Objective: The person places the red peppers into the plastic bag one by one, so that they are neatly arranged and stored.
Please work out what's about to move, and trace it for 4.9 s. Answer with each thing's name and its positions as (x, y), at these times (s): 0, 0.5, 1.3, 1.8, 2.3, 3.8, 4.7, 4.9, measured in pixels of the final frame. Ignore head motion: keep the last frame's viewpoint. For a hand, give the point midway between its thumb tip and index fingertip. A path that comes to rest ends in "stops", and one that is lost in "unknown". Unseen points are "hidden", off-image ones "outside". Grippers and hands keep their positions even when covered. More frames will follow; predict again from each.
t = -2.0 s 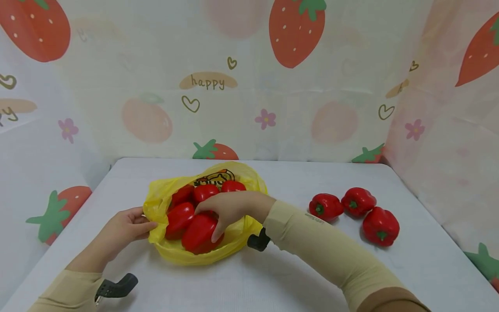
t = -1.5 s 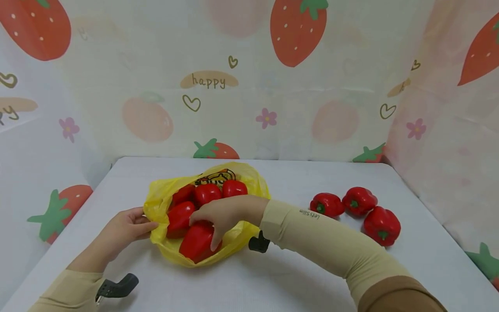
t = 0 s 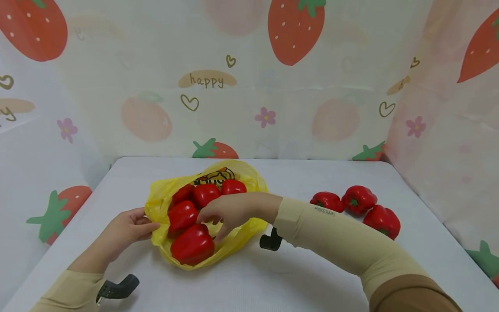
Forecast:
right hand: (208, 229) (224, 219) (263, 196) (293, 193) (316, 191) (322, 199) (317, 203) (318, 203)

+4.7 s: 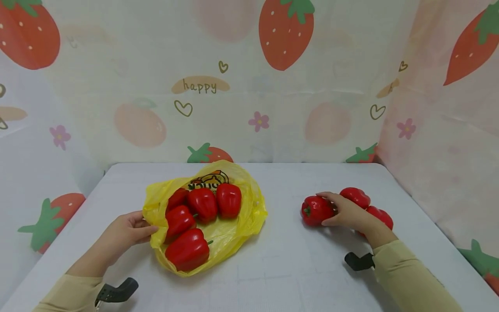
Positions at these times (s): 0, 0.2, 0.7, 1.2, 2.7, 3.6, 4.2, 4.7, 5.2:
red bell pepper: (317, 211) (317, 211) (313, 210) (314, 207) (256, 183) (222, 218) (221, 231) (223, 238) (221, 235)
right hand: (312, 205) (312, 205) (307, 204) (307, 201) (252, 180) (220, 211) (221, 224) (222, 231) (223, 222)

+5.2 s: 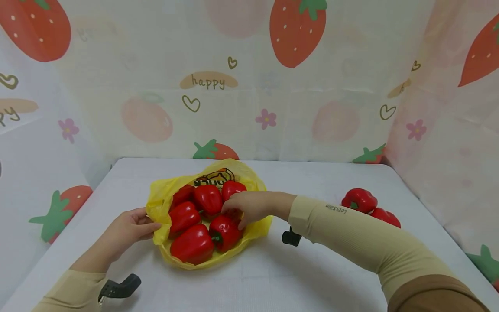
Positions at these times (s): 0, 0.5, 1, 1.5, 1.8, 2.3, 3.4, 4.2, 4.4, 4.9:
red bell pepper: (386, 218) (386, 218) (386, 218) (386, 218) (386, 218) (386, 218) (386, 218) (387, 229) stops
right hand: (229, 220) (232, 213) (247, 204) (273, 189) (294, 185) (329, 185) (370, 204) (371, 217) stops

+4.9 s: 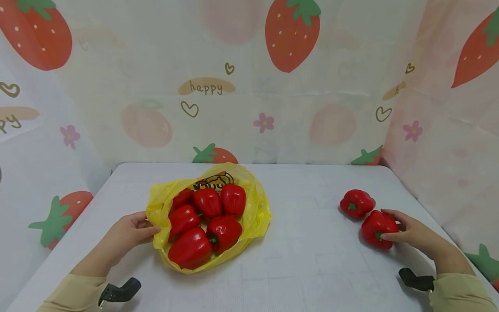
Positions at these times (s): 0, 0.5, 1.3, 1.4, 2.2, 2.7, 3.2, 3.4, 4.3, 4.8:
red bell pepper: (379, 230) (378, 220) (322, 192) (313, 190) (252, 187) (221, 193) (204, 201) (202, 204) (204, 209) (205, 208)
right hand: (368, 219) (367, 210) (315, 187) (306, 185) (249, 181) (218, 187) (201, 196) (199, 199) (201, 199) (205, 195)

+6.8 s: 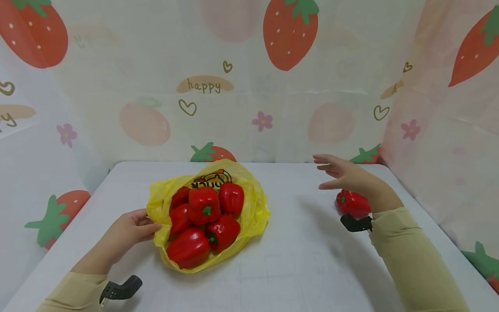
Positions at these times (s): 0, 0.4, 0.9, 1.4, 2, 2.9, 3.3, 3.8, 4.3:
red bell pepper: (353, 204) (353, 204) (353, 204) (353, 203) (353, 204) (323, 186) (297, 176) (265, 178) (243, 184)
right hand: (308, 171) (329, 177) (342, 188) (344, 195) (343, 197) (316, 182) (291, 173) (261, 175) (240, 181)

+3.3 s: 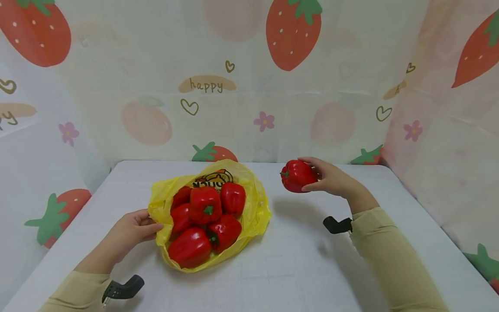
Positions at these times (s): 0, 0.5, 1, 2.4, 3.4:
red bell pepper: (299, 176) (266, 178) (245, 184) (223, 197) (225, 198)
right hand: (293, 173) (262, 175) (242, 180) (221, 193) unknown

